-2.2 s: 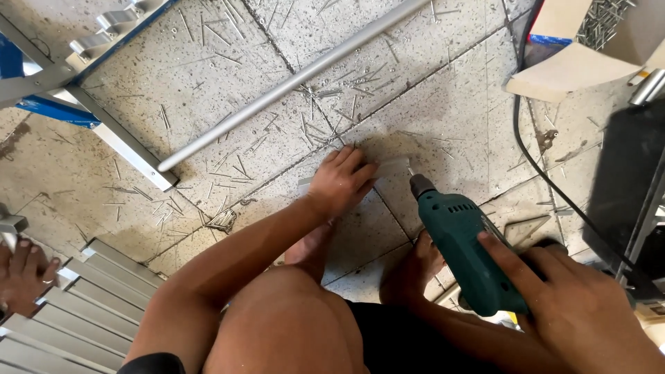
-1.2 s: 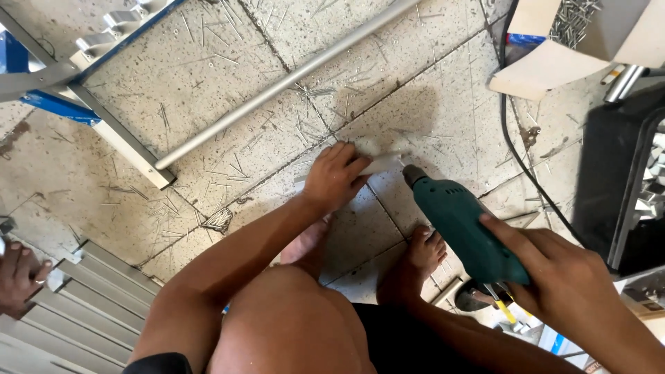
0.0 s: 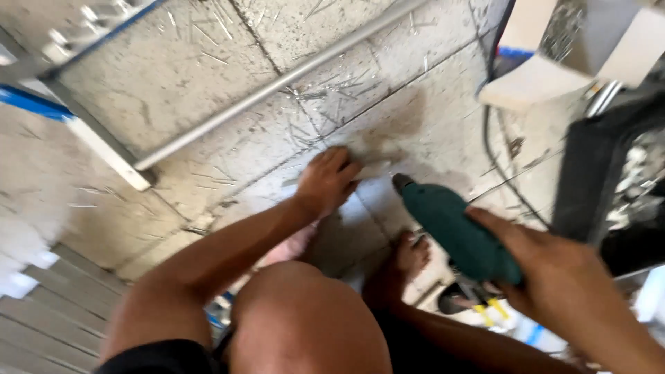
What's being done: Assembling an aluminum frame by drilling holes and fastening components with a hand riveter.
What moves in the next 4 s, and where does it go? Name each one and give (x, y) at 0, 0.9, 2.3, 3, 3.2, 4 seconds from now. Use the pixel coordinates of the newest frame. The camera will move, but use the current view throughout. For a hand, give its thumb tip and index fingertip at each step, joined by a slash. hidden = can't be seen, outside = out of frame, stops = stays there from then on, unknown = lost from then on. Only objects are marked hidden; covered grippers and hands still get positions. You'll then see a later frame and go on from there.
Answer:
teal electric drill: (457, 231) (441, 219) (437, 230) (442, 231) (436, 218) (450, 233)
right hand: (507, 283)/(477, 202) (493, 269)/(460, 196) (489, 286)/(451, 210) (493, 272)/(452, 205) (488, 266)/(451, 198) (503, 284)/(470, 213)

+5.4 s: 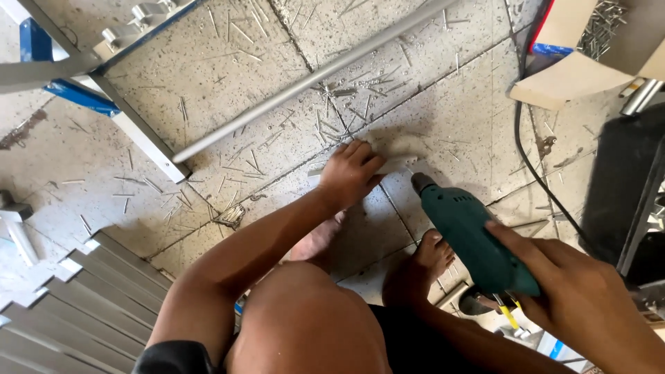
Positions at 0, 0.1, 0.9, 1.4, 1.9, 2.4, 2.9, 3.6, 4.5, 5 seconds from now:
teal electric drill: (476, 239) (479, 237) (460, 245) (452, 231) (469, 231) (467, 235) (473, 209) (470, 208) (483, 221) (466, 220)
left hand: (381, 171)/(383, 156) (381, 171)/(382, 156) (381, 168)/(381, 155) (381, 167)/(380, 153) (382, 163)/(379, 150) (382, 162)/(378, 149) (381, 163)/(382, 148) (379, 161)/(379, 145) (382, 158)/(380, 143) (383, 156)/(378, 144)
right hand: (530, 295)/(500, 220) (536, 297)/(504, 222) (506, 299)/(467, 230) (499, 281)/(461, 218) (517, 288)/(494, 217) (521, 292)/(491, 219) (529, 269)/(491, 182) (524, 267)/(488, 185) (532, 285)/(507, 203) (511, 278)/(486, 200)

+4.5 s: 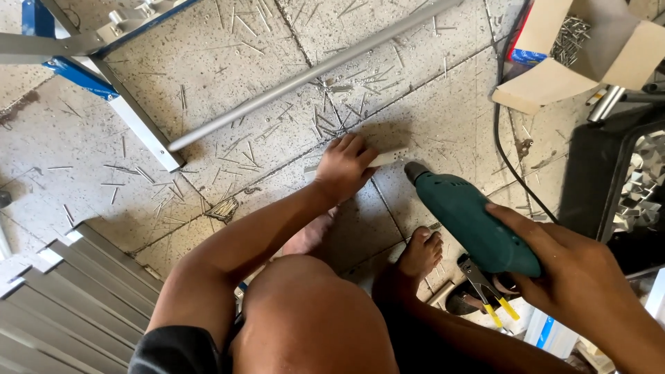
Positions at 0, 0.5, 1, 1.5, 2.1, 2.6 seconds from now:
teal electric drill: (474, 223) (458, 223) (449, 221) (452, 200) (458, 217) (457, 205)
right hand: (520, 283)/(496, 206) (501, 277)/(477, 203) (500, 278)/(463, 201) (496, 252)/(470, 179) (501, 271)/(478, 198) (510, 261)/(472, 178)

